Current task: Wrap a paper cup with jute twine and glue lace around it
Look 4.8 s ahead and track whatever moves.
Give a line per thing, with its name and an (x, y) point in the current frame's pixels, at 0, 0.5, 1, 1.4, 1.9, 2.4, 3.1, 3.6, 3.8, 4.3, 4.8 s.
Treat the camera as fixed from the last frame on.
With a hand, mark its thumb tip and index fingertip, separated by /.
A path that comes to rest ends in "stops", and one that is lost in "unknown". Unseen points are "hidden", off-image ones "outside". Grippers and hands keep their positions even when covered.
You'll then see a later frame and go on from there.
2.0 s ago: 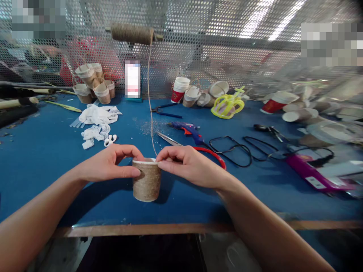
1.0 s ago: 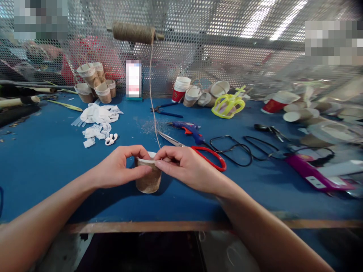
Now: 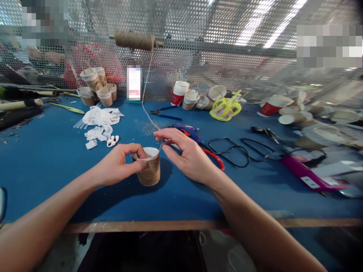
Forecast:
twine-wrapped paper cup: (149, 167) (146, 167) (150, 157) stops
blue hot glue gun: (188, 131) (188, 130) (192, 117) (190, 141) (186, 148) (187, 149) (187, 146) (188, 145) (188, 145) (189, 147) (187, 150)
left hand: (146, 161)/(141, 167) (140, 162)/(134, 166) (141, 154)/(135, 158) (141, 153)/(135, 156) (142, 152)/(135, 156) (142, 152)/(135, 157) stops
right hand: (165, 146)/(153, 137) (188, 134)/(191, 135) (185, 131)/(186, 132) (178, 155)/(184, 160) (175, 159)/(183, 165) (177, 159)/(185, 168) (179, 154)/(191, 164) (178, 155)/(188, 167) (177, 156)/(189, 168) (177, 159)/(189, 173) (177, 160)/(181, 165)

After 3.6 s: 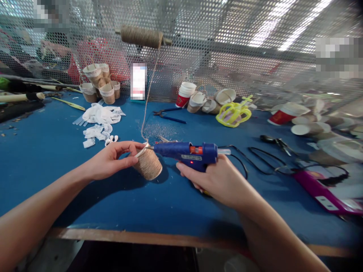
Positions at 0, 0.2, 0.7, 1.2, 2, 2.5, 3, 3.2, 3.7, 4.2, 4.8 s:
blue hot glue gun: (191, 153) (190, 152) (191, 154) (189, 159) (190, 149) (189, 148) (191, 149) (192, 149) (193, 151) (194, 152) (200, 125)
right hand: (178, 162)/(188, 176) (177, 163)/(189, 178) (177, 166)/(190, 183) (177, 168)/(181, 173) (177, 162)/(191, 176) (177, 161)/(188, 173) (178, 163)/(191, 173) (179, 162)/(192, 172) (180, 165)/(194, 177) (178, 166)/(191, 176) (193, 132)/(197, 140)

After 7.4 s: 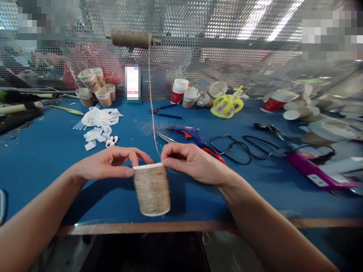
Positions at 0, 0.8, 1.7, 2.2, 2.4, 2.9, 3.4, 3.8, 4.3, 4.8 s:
twine-wrapped paper cup: (152, 190) (145, 178) (145, 170) (146, 171) (146, 164) (144, 164) (145, 155) stops
blue hot glue gun: (189, 133) (189, 133) (189, 133) (189, 133) (187, 130) (193, 112) (184, 142) (186, 147) (186, 149) (185, 151)
strand of jute twine: (151, 104) (151, 104) (146, 100) (140, 97) stops
left hand: (135, 172)/(135, 174) (150, 173)/(143, 176) (147, 167)/(141, 170) (143, 161)/(137, 162) (142, 158)/(136, 158) (139, 163)/(134, 164) (140, 152)/(133, 154) stops
right hand: (159, 162)/(165, 166) (156, 161)/(153, 164) (152, 160)/(148, 163) (172, 132)/(163, 124) (188, 132)/(192, 135) (189, 128)/(192, 128) (173, 155)/(178, 158) (173, 158)/(184, 167) (177, 159)/(176, 169) (175, 164)/(174, 166)

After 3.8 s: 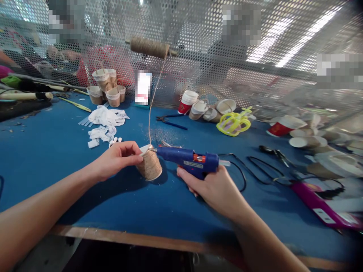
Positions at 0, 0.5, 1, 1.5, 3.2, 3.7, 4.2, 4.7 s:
right hand: (177, 169)/(187, 180) (181, 170)/(178, 181) (178, 176)/(176, 177) (178, 176)/(179, 179) (180, 169)/(186, 182) unknown

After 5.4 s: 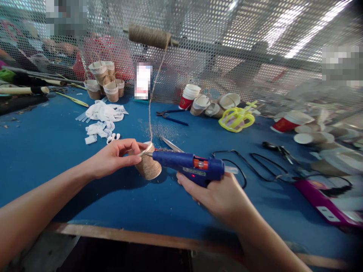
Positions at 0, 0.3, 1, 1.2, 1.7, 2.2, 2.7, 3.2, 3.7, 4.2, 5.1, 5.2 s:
twine-wrapped paper cup: (148, 162) (148, 161) (148, 162) (148, 163) (148, 162) (148, 162) (149, 162) (149, 162) (148, 162) (148, 162) (147, 168) (147, 171)
blue hot glue gun: (194, 164) (197, 158) (198, 158) (198, 156) (198, 158) (199, 160) (200, 158) (198, 165) (199, 159) (199, 156) (195, 138) (197, 143)
left hand: (144, 157)/(134, 160) (144, 158)/(136, 161) (144, 158)/(136, 161) (144, 158)/(136, 161) (144, 158)/(135, 162) (144, 158)/(135, 162) (143, 159)/(135, 162) (144, 159)/(135, 161) (144, 158)/(136, 161) (143, 158)/(135, 161) (142, 163)/(134, 164) (143, 164)/(134, 165)
right hand: (178, 172)/(189, 182) (181, 166)/(189, 177) (182, 166)/(188, 178) (181, 165)/(191, 179) (183, 166)/(187, 174) (182, 168)/(188, 176) (182, 167)/(188, 176) (180, 173)/(190, 184) (182, 167)/(188, 176) (181, 163)/(186, 172) (189, 136)/(190, 136) (183, 134)/(183, 141)

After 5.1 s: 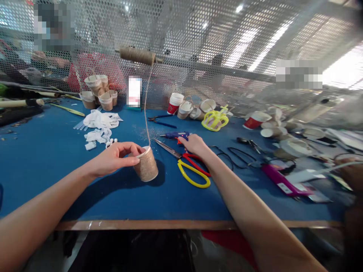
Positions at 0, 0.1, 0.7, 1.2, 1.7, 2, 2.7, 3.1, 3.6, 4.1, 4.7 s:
twine-wrapped paper cup: (146, 164) (146, 166) (148, 170) (151, 177) (151, 181) (149, 175) (145, 174) (148, 173) (149, 170) (149, 169) (149, 165)
strand of jute twine: (145, 106) (145, 106) (161, 108) (163, 111) (163, 111) (164, 112) (159, 111) (159, 110) (157, 111) (151, 109) (151, 109)
left hand: (141, 160)/(134, 161) (142, 161)/(135, 163) (142, 164)/(137, 165) (142, 168)/(136, 169) (140, 168)/(136, 169) (139, 161)/(136, 162) (150, 167)/(146, 170) (150, 166)/(145, 167) (149, 166)/(146, 170) (146, 163)/(143, 166) (143, 159)/(140, 163)
right hand: (178, 137)/(179, 137) (172, 136)/(173, 141) (159, 145)/(164, 149) (157, 151)/(162, 156) (159, 153)/(162, 159) (161, 153)/(164, 156) (153, 160)/(157, 163) (155, 159)/(159, 161) (154, 161)/(159, 166) (177, 133)/(177, 136) (181, 142)/(183, 141)

